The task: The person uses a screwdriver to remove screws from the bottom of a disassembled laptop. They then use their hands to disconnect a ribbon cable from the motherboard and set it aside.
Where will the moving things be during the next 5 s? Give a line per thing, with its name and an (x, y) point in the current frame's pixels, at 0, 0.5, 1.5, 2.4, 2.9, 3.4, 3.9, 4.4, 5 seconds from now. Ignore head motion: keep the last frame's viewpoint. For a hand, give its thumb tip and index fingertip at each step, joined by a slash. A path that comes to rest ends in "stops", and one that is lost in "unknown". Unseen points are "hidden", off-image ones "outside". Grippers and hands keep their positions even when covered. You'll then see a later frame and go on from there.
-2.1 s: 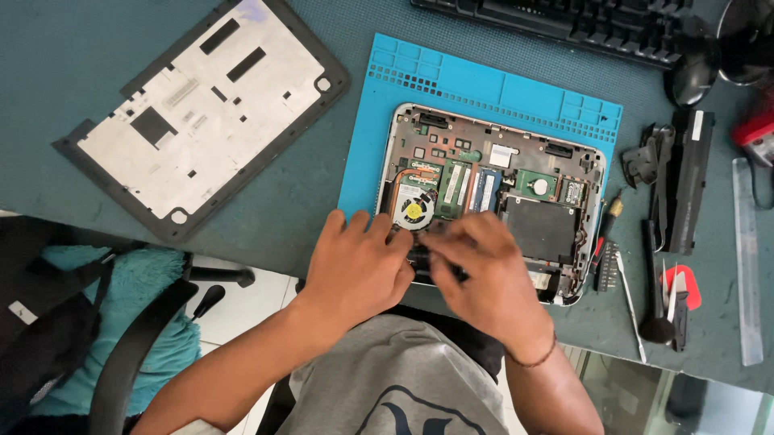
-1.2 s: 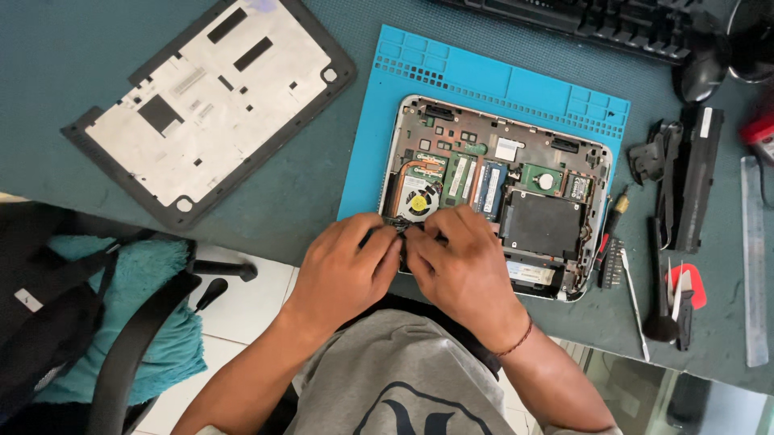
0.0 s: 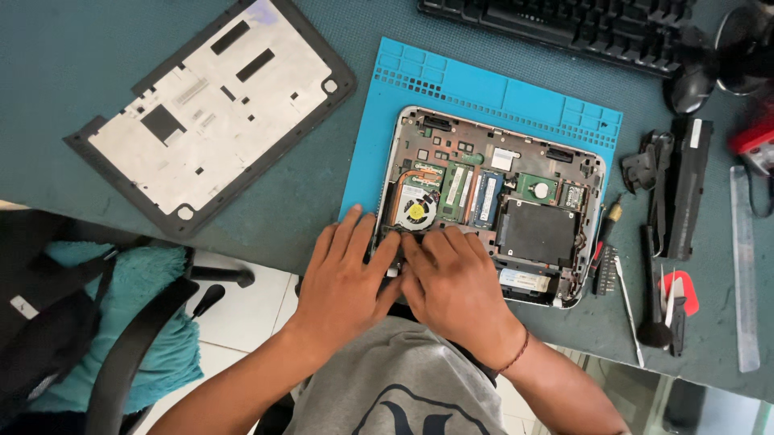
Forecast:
thin black and white antenna wires: (595, 249) (595, 249) (595, 249) (591, 273) (576, 290) (602, 267) (608, 265) (607, 277) (606, 255)
left hand: (398, 275)/(396, 235) (400, 273)/(396, 235) (448, 276)/(431, 232) (594, 308)/(605, 289) (577, 312)/(591, 286) (573, 322)/(588, 312) (582, 322)/(587, 306) (590, 325)/(592, 308) (586, 318)/(591, 289)
right hand: (408, 260)/(402, 239) (409, 256)/(405, 243) (597, 298)/(602, 289) (604, 297)/(603, 288) (586, 294)/(592, 289) (591, 282)/(597, 273) (598, 287)/(607, 280) (599, 289)/(606, 281) (596, 267)/(603, 264)

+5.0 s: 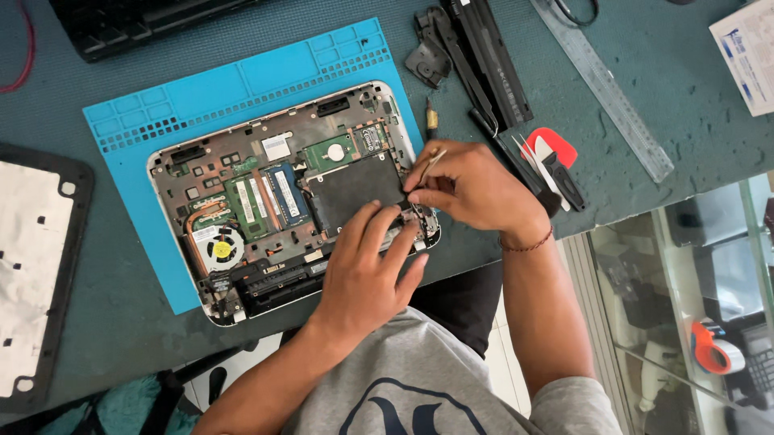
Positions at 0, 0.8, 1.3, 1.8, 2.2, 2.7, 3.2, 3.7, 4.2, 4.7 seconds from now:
thin black and white antenna wires: (423, 176) (426, 181) (407, 177) (401, 170) (411, 174) (410, 168) (404, 169) (410, 160) (401, 163) (403, 167)
left hand: (427, 253)/(417, 223) (437, 249)/(421, 217) (437, 248)/(416, 219) (438, 244)/(412, 198) (435, 239)/(411, 197) (430, 244)/(411, 208) (421, 212)/(398, 184) (410, 148)/(415, 125) (399, 143)/(396, 135) (401, 169)/(398, 158)
right hand: (406, 200)/(410, 194) (413, 198)/(430, 195) (404, 191)/(416, 186) (391, 178)/(398, 168) (410, 185)/(417, 176) (412, 174)/(416, 172) (401, 168)/(413, 168) (410, 164)/(417, 161) (419, 159)/(417, 152) (419, 169)/(419, 163)

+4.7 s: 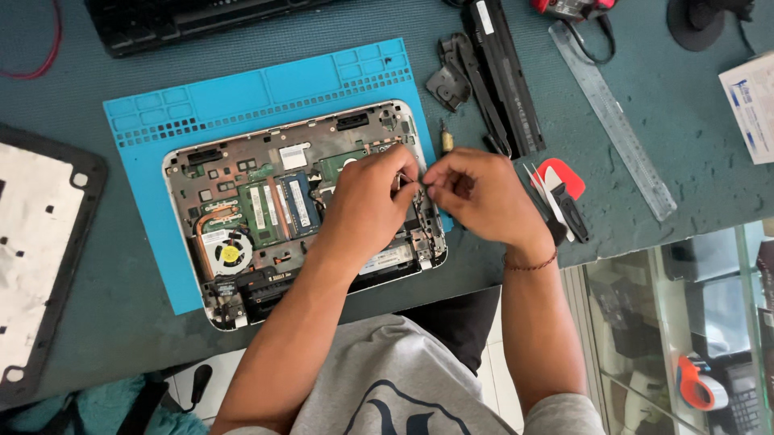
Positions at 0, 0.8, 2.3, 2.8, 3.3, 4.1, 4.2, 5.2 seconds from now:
thin black and white antenna wires: (417, 188) (415, 195) (414, 183) (407, 182) (404, 171) (396, 156) stops
left hand: (415, 190)/(413, 180) (395, 193)/(400, 189) (405, 161)/(408, 140) (389, 183)/(383, 160) (404, 188)/(387, 157) (415, 201)/(395, 161) (415, 201)/(394, 161) (416, 197)/(385, 155)
right hand: (432, 191)/(432, 185) (425, 189)/(425, 179) (433, 165)/(422, 150) (411, 149)/(398, 133) (403, 140)/(394, 132) (395, 133)/(395, 137) (395, 134)/(395, 138) (403, 139)/(399, 143)

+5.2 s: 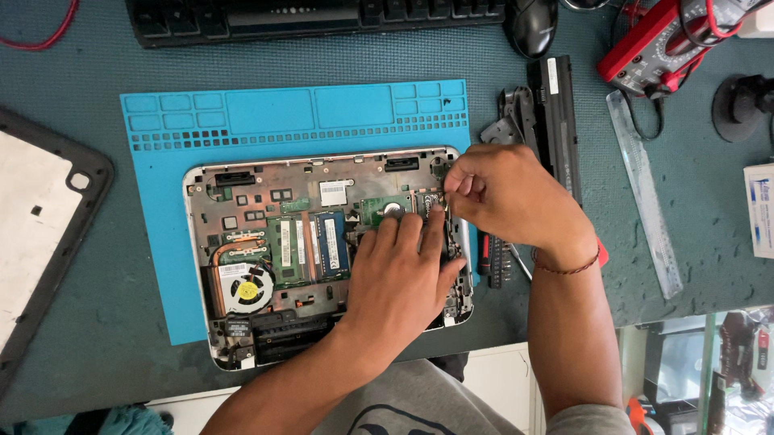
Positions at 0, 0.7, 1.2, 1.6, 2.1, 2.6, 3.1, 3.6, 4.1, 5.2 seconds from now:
left hand: (462, 261)/(436, 210) (460, 255)/(436, 209) (460, 256)/(444, 216) (458, 256)/(442, 216) (456, 256)/(439, 215) (456, 259)/(440, 216) (457, 257)/(435, 216) (446, 259)/(434, 221) (445, 266)/(432, 220) (441, 266)/(432, 221)
right hand: (458, 196)/(453, 199) (455, 191)/(451, 197) (447, 197)/(453, 197) (449, 193)/(457, 197) (456, 190)/(458, 195) (456, 177)/(459, 177) (457, 199)/(445, 195) (451, 206)/(452, 205) (455, 205)/(456, 201) (455, 207)/(451, 212)

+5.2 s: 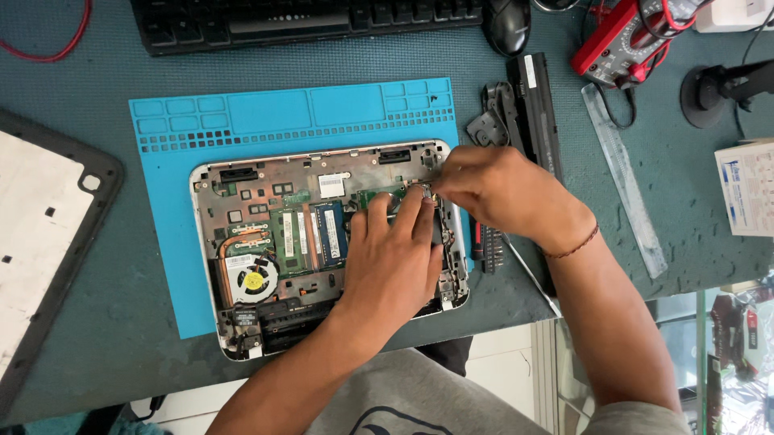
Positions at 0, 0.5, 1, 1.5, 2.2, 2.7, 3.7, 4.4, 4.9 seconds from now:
left hand: (436, 249)/(425, 208) (435, 250)/(427, 205) (436, 248)/(427, 207) (439, 241)/(433, 206) (439, 242)/(435, 207) (436, 240)/(436, 206) (436, 237)/(433, 204) (438, 232)/(437, 204) (438, 230)/(435, 206)

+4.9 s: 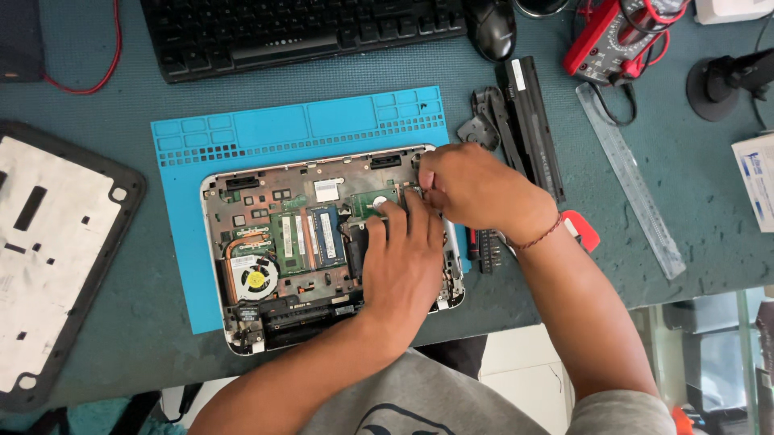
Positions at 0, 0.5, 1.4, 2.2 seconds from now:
left hand: (426, 229)/(423, 207) (428, 252)/(424, 204) (430, 249)/(424, 207) (212, 279)/(199, 248)
right hand: (433, 197)/(433, 191) (438, 185)/(441, 169) (432, 188)/(426, 170) (434, 214)/(446, 190)

